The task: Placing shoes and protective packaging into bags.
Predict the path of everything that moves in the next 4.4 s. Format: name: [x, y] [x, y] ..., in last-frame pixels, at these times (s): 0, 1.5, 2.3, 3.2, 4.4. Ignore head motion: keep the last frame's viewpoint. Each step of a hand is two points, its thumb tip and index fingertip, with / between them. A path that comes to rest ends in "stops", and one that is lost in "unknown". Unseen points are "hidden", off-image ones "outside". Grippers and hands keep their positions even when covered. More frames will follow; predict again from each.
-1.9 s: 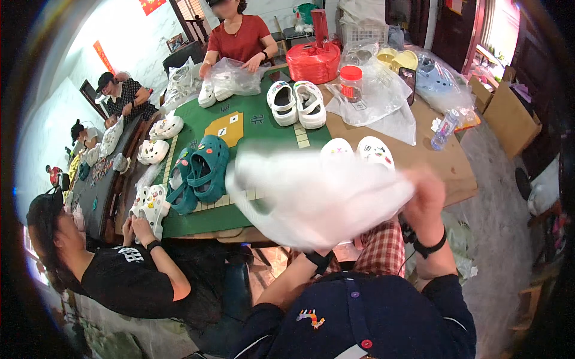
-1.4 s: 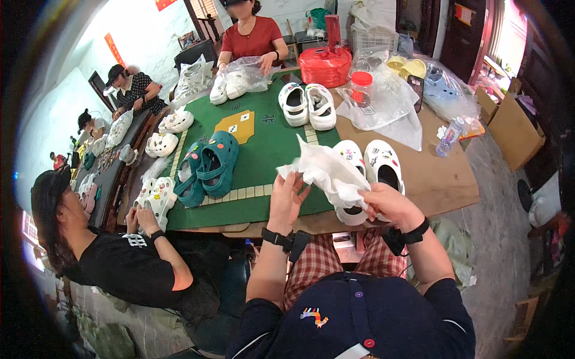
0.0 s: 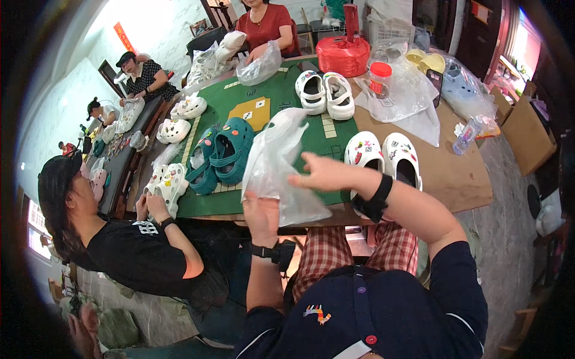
pair of white clogs with charms: [383, 162] [383, 172] [454, 195] [412, 210] [389, 219]
clear plastic bag: [277, 171] [307, 171] [344, 165] [325, 167] [322, 157]
left hand: [246, 189]/[255, 175] [310, 218]/[312, 205] [380, 197]/[377, 194] [351, 209]/[353, 187] [364, 191]/[366, 178]
right hand: [291, 179]/[304, 156] [377, 177]/[396, 169] [473, 186]/[461, 170] [430, 207]/[428, 205] [414, 214]/[403, 206]

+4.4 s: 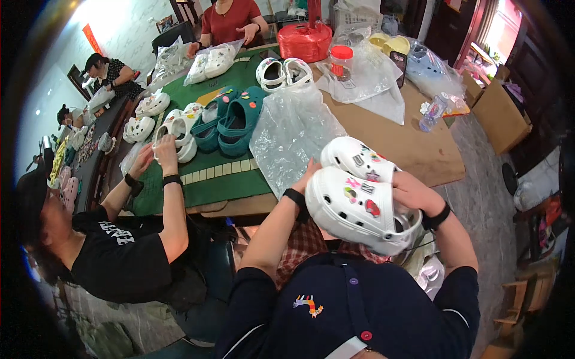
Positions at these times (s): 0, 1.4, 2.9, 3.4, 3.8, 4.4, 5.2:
pair of white clogs with charms: [361, 196] [351, 183] [342, 162] [354, 159] [359, 155] [353, 157] [352, 154]
clear plastic bag: [292, 139] [301, 126] [339, 108] [369, 113] [369, 110] [346, 110] [345, 109]
left hand: [335, 172]/[337, 159] [305, 183]/[304, 180] [359, 211]/[371, 185] [370, 198]/[380, 173] [327, 155]/[326, 136] [316, 158]/[314, 160] [316, 162]/[313, 146]
right hand: [387, 190]/[375, 184] [369, 175]/[373, 177] [391, 158]/[393, 158] [391, 190]/[396, 193] [399, 167]/[402, 159] [338, 195]/[328, 167] [337, 209]/[324, 180]

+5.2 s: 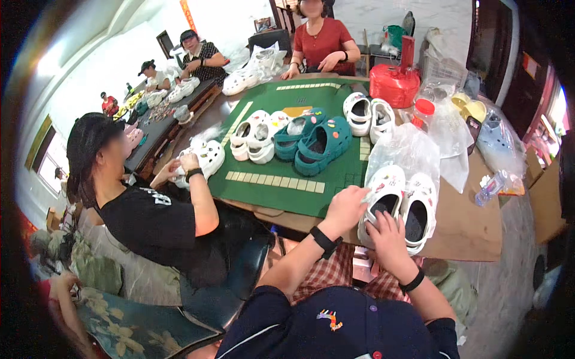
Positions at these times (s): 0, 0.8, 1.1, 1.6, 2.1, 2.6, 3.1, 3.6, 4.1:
pair of white clogs with charms: [401, 206] [359, 237] [398, 212] [400, 207] [402, 205] [400, 201] [398, 203] [380, 182] [382, 182]
clear plastic bag: [406, 162] [405, 146] [406, 156] [404, 158] [413, 156] [413, 165] [413, 169] [386, 155] [386, 160]
left hand: [366, 204]/[368, 189] [383, 198]/[388, 177] [405, 200]/[408, 178] [405, 192]/[403, 190] [415, 211]/[417, 204] [415, 240]/[424, 216] [354, 209]/[351, 191] [345, 200]/[343, 194] [348, 198]/[347, 178]
right hand: [370, 253]/[368, 224] [497, 179]/[390, 145] [419, 230]/[435, 209] [429, 217]/[439, 213] [427, 216]/[428, 215] [431, 234]/[432, 235] [367, 259]/[376, 238] [365, 223]/[374, 204] [368, 216]/[368, 212]

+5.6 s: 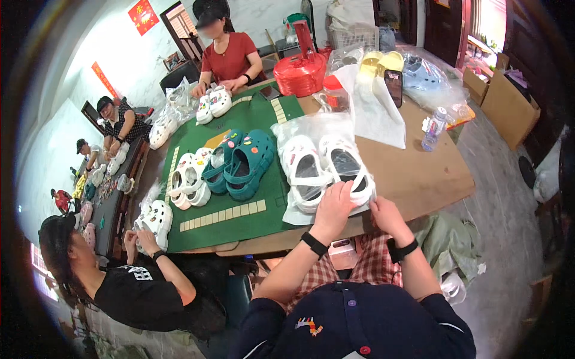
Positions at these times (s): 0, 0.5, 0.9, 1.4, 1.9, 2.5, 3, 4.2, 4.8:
pair of white clogs with charms: [325, 171] [333, 170] [331, 167] [330, 164] [331, 162] [330, 161] [330, 161] [341, 191] [349, 198]
clear plastic bag: [322, 153] [335, 174] [339, 175] [339, 178] [339, 180] [334, 181] [334, 181] [344, 205] [350, 206]
left hand: [354, 203]/[351, 182] [341, 229]/[339, 206] [314, 219]/[309, 210] [324, 230]/[317, 215] [353, 188]/[364, 167] [355, 207]/[361, 195] [311, 178]/[284, 161] [332, 222]/[308, 201] [342, 238]/[310, 214]
right hand: [371, 202]/[373, 208] [381, 225]/[387, 226] [325, 203]/[322, 189] [336, 233]/[334, 211] [347, 238]/[345, 235] [356, 230]/[356, 224] [371, 168]/[387, 161] [412, 166]/[412, 159] [377, 218]/[381, 200]

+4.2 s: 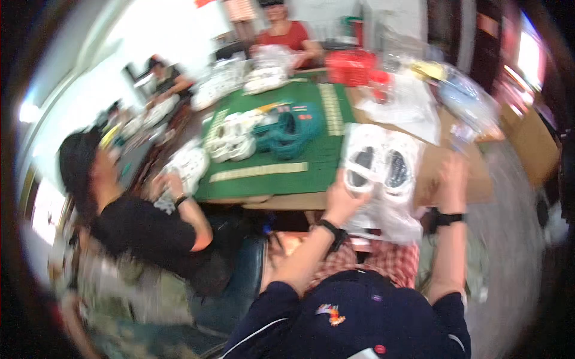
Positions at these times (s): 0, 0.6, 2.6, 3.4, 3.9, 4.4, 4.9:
pair of white clogs with charms: [381, 164] [387, 172] [441, 246] hidden hidden hidden hidden
clear plastic bag: [381, 180] [386, 181] [437, 246] hidden hidden hidden hidden
green woven sack: [467, 265] [467, 265] [502, 237] [483, 245] [454, 250] [462, 242] [459, 229]
left hand: [367, 194]/[348, 171] [372, 212]/[348, 182] [450, 180]/[455, 185] [450, 175]/[459, 184] [408, 217]/[415, 222] [408, 215]/[415, 221] [385, 238]/[388, 231]
right hand: [444, 162]/[444, 158] [408, 199]/[413, 185] [449, 261]/[447, 259] [526, 278]/[523, 272] [496, 257]/[486, 262] [462, 269]/[471, 262] [442, 221]/[443, 217]

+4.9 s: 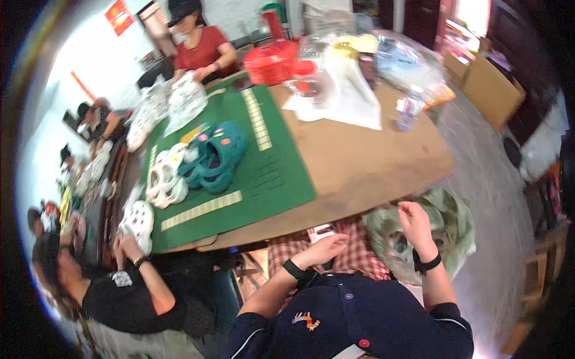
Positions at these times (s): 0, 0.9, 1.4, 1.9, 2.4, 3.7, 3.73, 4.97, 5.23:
pair of teal clogs with charms: [214, 157] [214, 152] [295, 186] [293, 183] [291, 181] [362, 169] [362, 168] [352, 163] [352, 163]
clear plastic bag: hidden [199, 151] [280, 198] [276, 200] [285, 199] [389, 136] [385, 137] [255, 178] [290, 154]
left hand: [343, 244]/[345, 233] [220, 187]/[213, 164] [317, 234]/[309, 208] [302, 243]/[293, 216] [304, 241]/[292, 219] [350, 180]/[330, 158] [349, 178]/[326, 157] [220, 181]/[217, 164] [296, 189]/[284, 149]
right hand: [400, 214]/[401, 207] [325, 222]/[322, 219] [335, 192]/[344, 172] [286, 205]/[288, 200] [294, 192]/[291, 192] [420, 139]/[410, 134] [421, 138]/[411, 133] [299, 197]/[311, 143] [293, 184]/[292, 171]

